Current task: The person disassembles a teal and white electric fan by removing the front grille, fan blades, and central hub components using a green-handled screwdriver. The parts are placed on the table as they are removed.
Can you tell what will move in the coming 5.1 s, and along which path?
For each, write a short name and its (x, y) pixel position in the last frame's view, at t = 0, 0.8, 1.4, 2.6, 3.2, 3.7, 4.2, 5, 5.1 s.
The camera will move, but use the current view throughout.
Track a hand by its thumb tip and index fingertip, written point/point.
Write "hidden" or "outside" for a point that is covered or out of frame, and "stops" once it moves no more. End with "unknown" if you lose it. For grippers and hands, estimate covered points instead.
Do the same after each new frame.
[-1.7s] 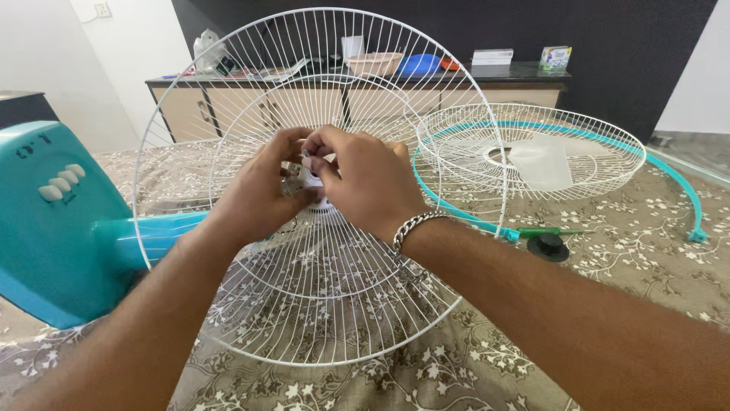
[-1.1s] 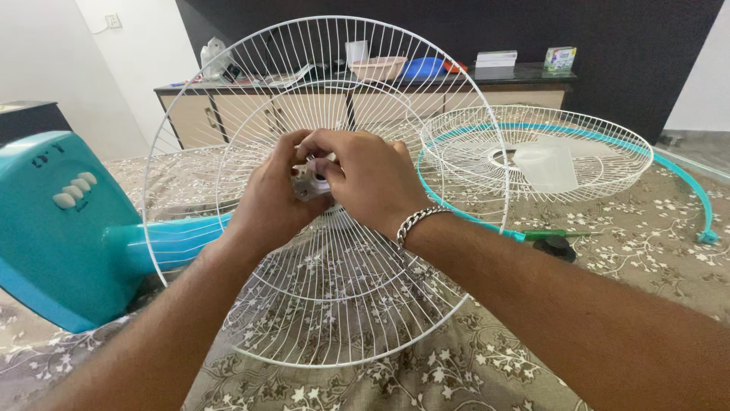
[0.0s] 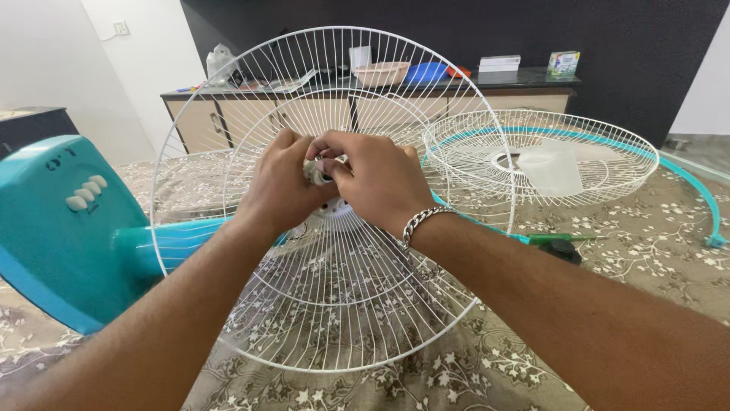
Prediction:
left hand: (334, 190)/(317, 157) (334, 196)/(296, 141) (341, 198)/(313, 138) (342, 205)/(314, 125) (334, 191)/(304, 161) (331, 198)/(298, 192) (335, 205)/(318, 160) (338, 197)/(312, 163) (335, 201)/(303, 188)
right hand: (326, 163)/(313, 159) (327, 163)/(312, 161) (323, 167)/(313, 160) (325, 166)/(312, 162) (325, 169)/(314, 166) (327, 169)/(317, 167) (327, 168)/(314, 165) (317, 168)/(349, 139) (322, 168)/(351, 141)

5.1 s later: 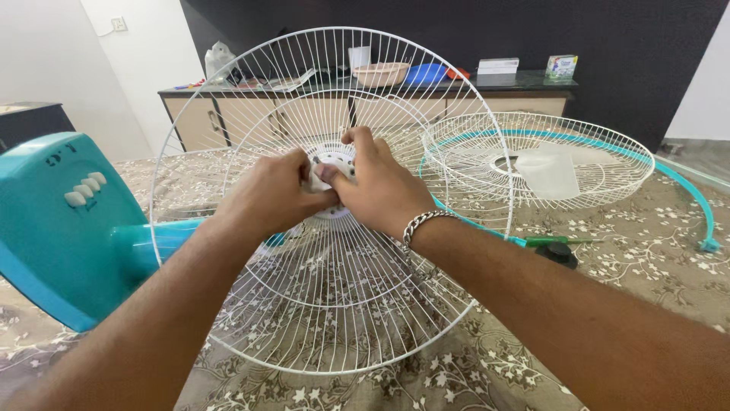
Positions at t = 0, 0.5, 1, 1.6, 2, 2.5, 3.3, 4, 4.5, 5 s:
white plastic lock nut: (325, 174) (325, 174) (332, 175) (326, 165) (321, 159) (327, 114) (546, 230) (526, 235) stops
left hand: (336, 201)/(304, 188) (333, 202)/(327, 154) (344, 197)/(318, 188) (332, 191)/(313, 170) (327, 191)/(313, 171) (332, 180)/(322, 179) (330, 171)/(322, 166) (328, 176)/(321, 171) (328, 179)/(324, 153) (335, 202)/(328, 137)
right hand: (324, 169)/(352, 141) (323, 167)/(353, 151) (322, 170)/(345, 171) (330, 156)/(327, 153) (330, 151)/(320, 157) (343, 102)/(335, 115) (545, 237)/(552, 230) (468, 197)/(462, 204) (490, 203)/(458, 197) (509, 196)/(470, 195)

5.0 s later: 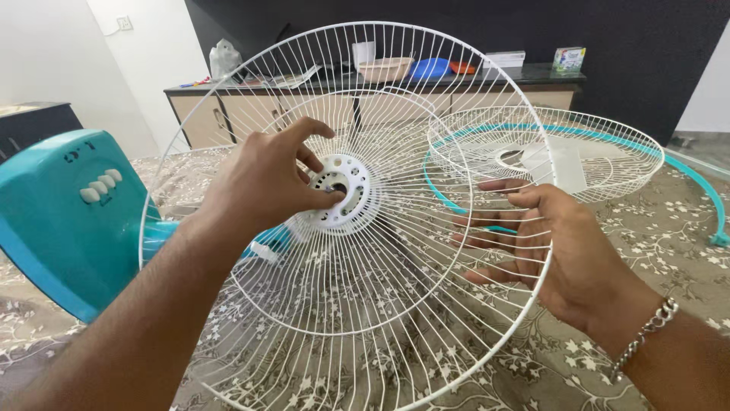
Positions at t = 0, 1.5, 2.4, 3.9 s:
white wire rear fan grille: (342, 200) (544, 131) (580, 141) (580, 141)
teal fan body with white motor: (162, 241) (346, 236) (351, 233) (356, 203)
left hand: (340, 200)/(332, 135) (329, 287)/(343, 187) (319, 284)/(333, 206) (328, 238)/(340, 158)
right hand: (521, 194)/(480, 193) (599, 134)/(579, 159) (520, 162)/(520, 174) (599, 248)/(571, 227)

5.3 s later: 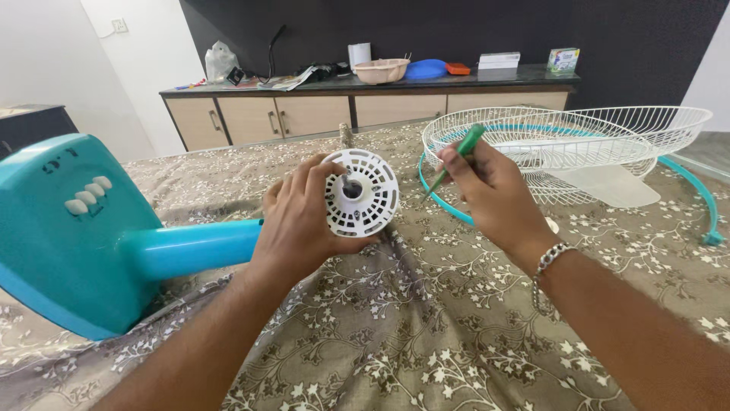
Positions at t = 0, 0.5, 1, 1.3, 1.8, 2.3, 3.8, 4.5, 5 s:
green-handled screwdriver: (459, 155) (411, 147) (400, 154) (400, 158) (399, 153) (382, 148) (364, 161) (374, 165) (371, 172)
left hand: (373, 248)/(336, 165) (366, 245)/(328, 146) (362, 239)/(349, 147) (363, 236)/(351, 151) (364, 236)/(352, 151) (365, 239)/(352, 149) (366, 241)/(348, 156) (368, 242)/(348, 156) (361, 249)/(360, 168)
right hand: (449, 154)/(440, 165) (401, 152)/(412, 139) (388, 159)/(398, 143) (385, 165)/(398, 153) (384, 161)/(396, 150) (366, 161)/(371, 124) (361, 173)/(351, 143) (364, 178)/(356, 153) (367, 181)/(356, 155)

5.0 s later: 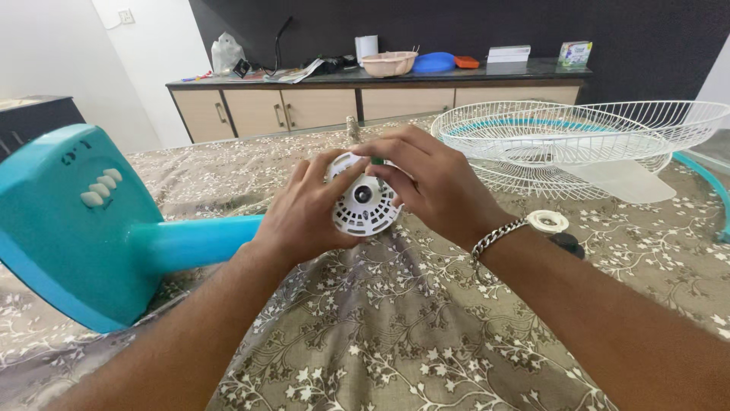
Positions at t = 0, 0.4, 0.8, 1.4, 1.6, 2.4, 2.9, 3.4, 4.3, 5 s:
green-handled screwdriver: (378, 163) (390, 162) (394, 156) (394, 154) (404, 141) (402, 141) (387, 140) (378, 142) (383, 154) (384, 156)
left hand: (364, 244)/(363, 161) (359, 238)/(363, 150) (360, 236)/(357, 145) (360, 233)/(356, 143) (362, 236)/(358, 143) (363, 235)/(343, 132) stops
right hand: (371, 174)/(360, 147) (381, 179)/(374, 143) (381, 166)/(375, 139) (388, 163)/(372, 133) (399, 149)/(395, 122) (400, 145)/(394, 102) (380, 151)/(371, 96) (368, 151)/(357, 124) (373, 167)/(361, 144) (367, 171)/(357, 137)

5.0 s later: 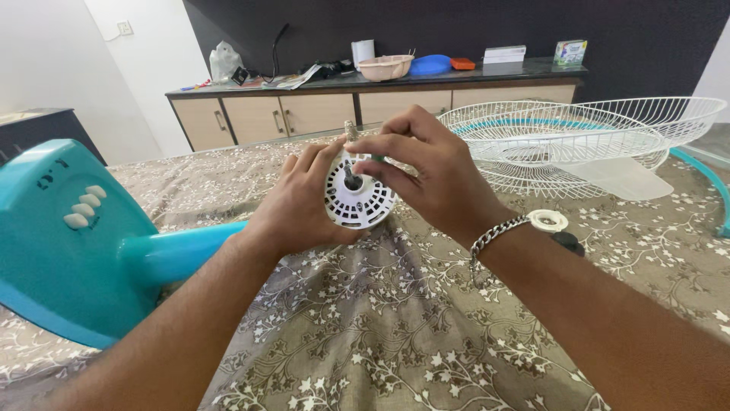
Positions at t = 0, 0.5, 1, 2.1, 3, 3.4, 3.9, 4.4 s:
right hand: (361, 175)/(351, 141) (362, 182)/(356, 157) (366, 173)/(358, 146) (367, 169)/(353, 146) (361, 161)/(352, 128) (366, 169)/(356, 144) (370, 165)/(359, 145) (369, 167)/(364, 145)

